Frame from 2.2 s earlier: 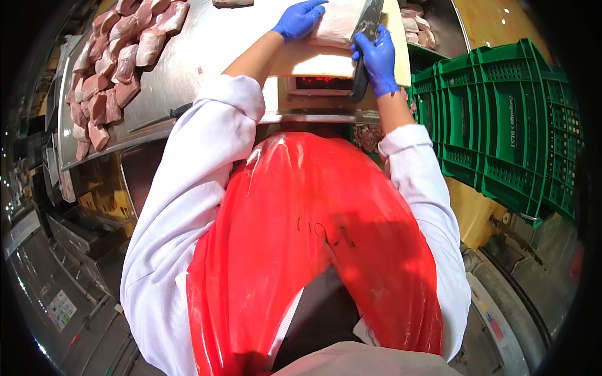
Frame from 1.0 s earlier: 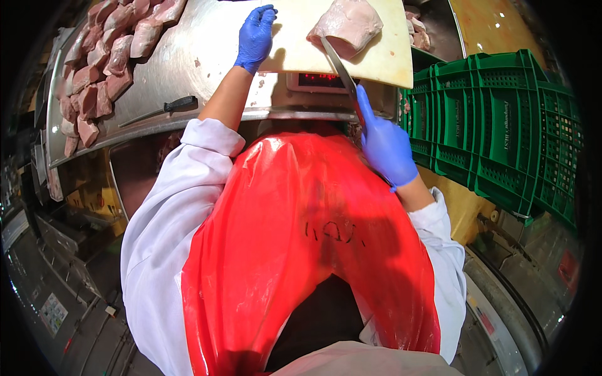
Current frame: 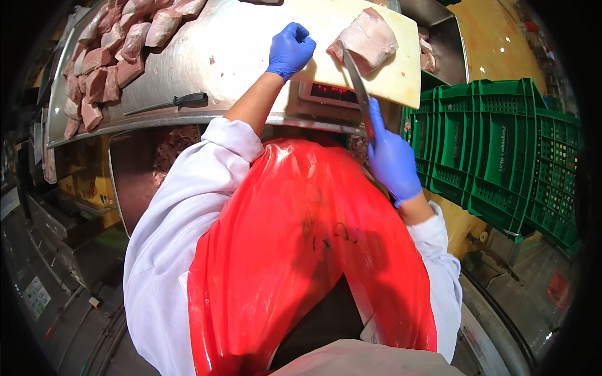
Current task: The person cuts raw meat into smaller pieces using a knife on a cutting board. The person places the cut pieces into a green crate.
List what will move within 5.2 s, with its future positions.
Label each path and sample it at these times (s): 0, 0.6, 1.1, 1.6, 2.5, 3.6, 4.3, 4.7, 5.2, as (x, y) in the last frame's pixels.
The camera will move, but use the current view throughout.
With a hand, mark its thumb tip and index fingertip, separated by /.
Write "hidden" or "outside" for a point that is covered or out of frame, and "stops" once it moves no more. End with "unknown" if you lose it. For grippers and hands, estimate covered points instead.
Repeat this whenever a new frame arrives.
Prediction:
large black-handled knife: (362, 99) (330, 33) (411, 139) (441, 179) (353, 45) (353, 74) (336, 22) (346, 67) (385, 99)
thin meat trimming strip: hidden hidden hidden hidden hidden (332, 65) (311, 51) (311, 51) (327, 55)
left hand: (313, 39)/(308, 37) (328, 49)/(322, 45) (303, 11)/(304, 10) (408, 60)/(395, 22) (283, 22)/outside (330, 64)/(328, 61) (312, 61)/(315, 42) (308, 54)/(308, 36) (338, 61)/(337, 49)
right hand: (377, 141)/(378, 101) (347, 70)/(346, 36) (411, 173)/(426, 140) (428, 191)/(453, 181) (365, 72)/(364, 43) (383, 117)/(367, 82) (341, 36)/(349, 17) (359, 118)/(356, 74) (391, 138)/(394, 93)

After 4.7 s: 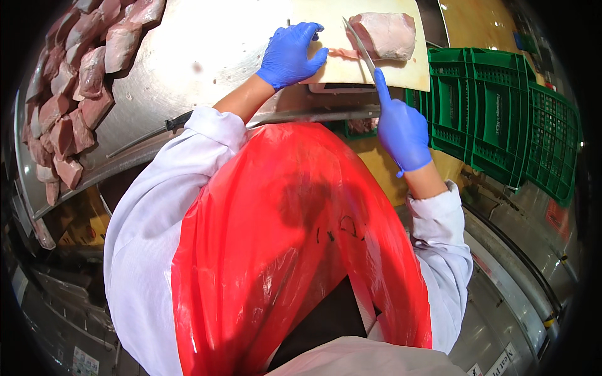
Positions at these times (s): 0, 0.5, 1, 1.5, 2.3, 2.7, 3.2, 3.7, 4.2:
large black-handled knife: (370, 64) (416, 101) (368, 61) (428, 148) (400, 56) (402, 15) (379, 22) (382, 73) (421, 96)
thin meat trimming strip: (342, 54) (352, 54) (356, 57) hidden hidden hidden hidden hidden hidden
left hand: (325, 51)/(321, 30) (353, 53)/(350, 40) (344, 58)/(340, 56) (340, 47)/(339, 40) (349, 15)/(340, 12) (372, 55)/(372, 42) (345, 33)/(346, 28) (338, 35)/(337, 32) (362, 48)/(365, 29)
right hand: (389, 116)/(382, 72) (421, 136)/(428, 99) (388, 106)/(378, 70) (423, 172)/(439, 149) (397, 53)/(398, 45) outside (391, 17)/(392, 12) (391, 96)/(390, 56) (415, 124)/(434, 95)

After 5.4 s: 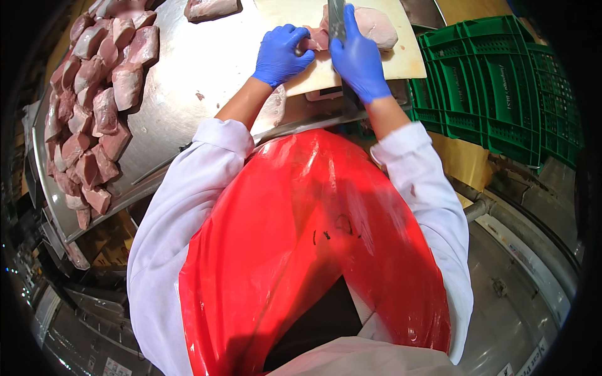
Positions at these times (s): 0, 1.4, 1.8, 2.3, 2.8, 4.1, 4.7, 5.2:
large black-handled knife: (338, 33) (362, 53) (397, 47) (379, 65) (359, 37) (367, 85) (415, 98) (446, 107)
small pink meat slice: (315, 39) (314, 39) (314, 39) (314, 39) (314, 39) (247, 31) hidden hidden
left hand: (309, 50)/(308, 37) (292, 68)/(282, 58) (338, 40)/(326, 43) (313, 47)/(307, 52) (329, 39)/(320, 44) (249, 28)/(241, 29) (146, 194)/(146, 194) (411, 96)/(413, 80)
right hand: (338, 42)/(351, 10) (392, 78)/(376, 56) (409, 69)/(408, 41) (413, 93)/(395, 71) (372, 62)/(368, 34) (394, 113)/(380, 82) (415, 120)/(426, 91) (442, 124)/(459, 101)

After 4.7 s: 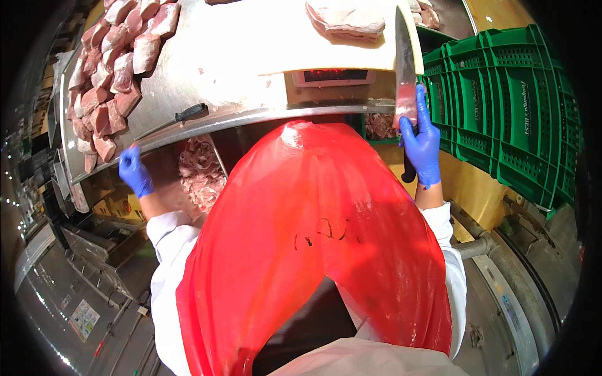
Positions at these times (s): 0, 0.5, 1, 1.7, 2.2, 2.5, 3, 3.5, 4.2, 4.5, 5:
large black-handled knife: (406, 94) (444, 111) (454, 135) (438, 121) (420, 79) (437, 101) (429, 138) (413, 145) (437, 147) (443, 147) (446, 126)
thick pale pork loin chunk: (345, 17) (345, 17) (357, 9) outside hidden hidden hidden hidden hidden hidden hidden
oblong pork chunk with fat: outside outside outside outside outside outside outside (199, 16) (355, 25) stops
left hand: (136, 147)/(136, 147) (399, 90)/(404, 73) (353, 26)/outside outside outside outside (239, 1)/outside (199, 16)/(202, 14) outside outside outside
right hand: (404, 120)/(420, 88) (437, 131)/(461, 107) (437, 156)/(466, 144) (422, 135)/(440, 124) (401, 87)/(410, 82) (422, 106)/(430, 102) (419, 140)/(427, 137) (404, 148)/(412, 144) (425, 152)/(432, 146) (432, 152)/(437, 147) (432, 132)/(439, 126)

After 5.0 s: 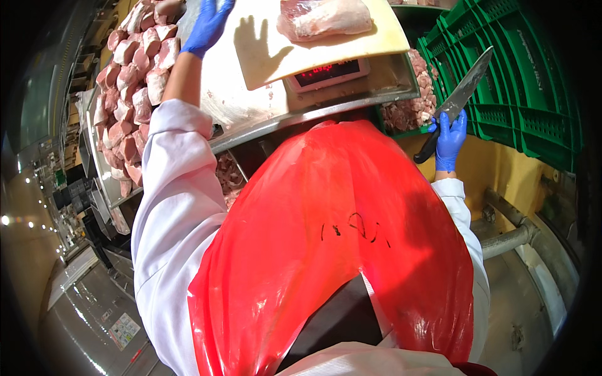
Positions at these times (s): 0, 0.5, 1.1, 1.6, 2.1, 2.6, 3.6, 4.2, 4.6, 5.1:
large black-handled knife: (455, 102) (358, 6) (319, 3) (305, 74) (294, 22) (283, 73) (423, 130) (457, 124) (412, 61) (290, 16)
oblong pork chunk with fat: (325, 18) (321, 17) (327, 14) (327, 20) (326, 10) (313, 14) (319, 16) (299, 3) (316, 23) (319, 14)
left hand: (228, 3)/outside (291, 10)/(288, 11) outside/(298, 4) outside (297, 12)/(295, 13) (278, 10)/(277, 10) unknown
right hand: (442, 112)/(449, 103) (348, 11)/(353, 2) (316, 12)/outside (297, 104)/(321, 55) (290, 19)/outside (286, 91)/(291, 48) (409, 151)/(446, 126) (448, 142)/(473, 118) (413, 88)/(425, 54) (299, 26)/outside

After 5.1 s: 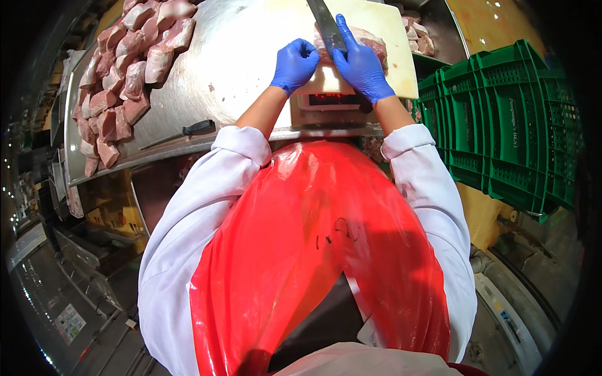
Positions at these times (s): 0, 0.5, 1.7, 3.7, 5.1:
large black-handled knife: (332, 39) (335, 61) (375, 69) (416, 72) (393, 98)
oblong pork chunk with fat: (356, 47) (351, 48) (341, 46) hidden hidden
left hand: (315, 52)/(312, 53) (313, 56)/(310, 56) (333, 18)/(337, 13) unknown
right hand: (335, 51)/(338, 18) (371, 93)/(345, 60) (368, 90)/(389, 63) (398, 91)/(432, 69) (377, 124)/(407, 104)

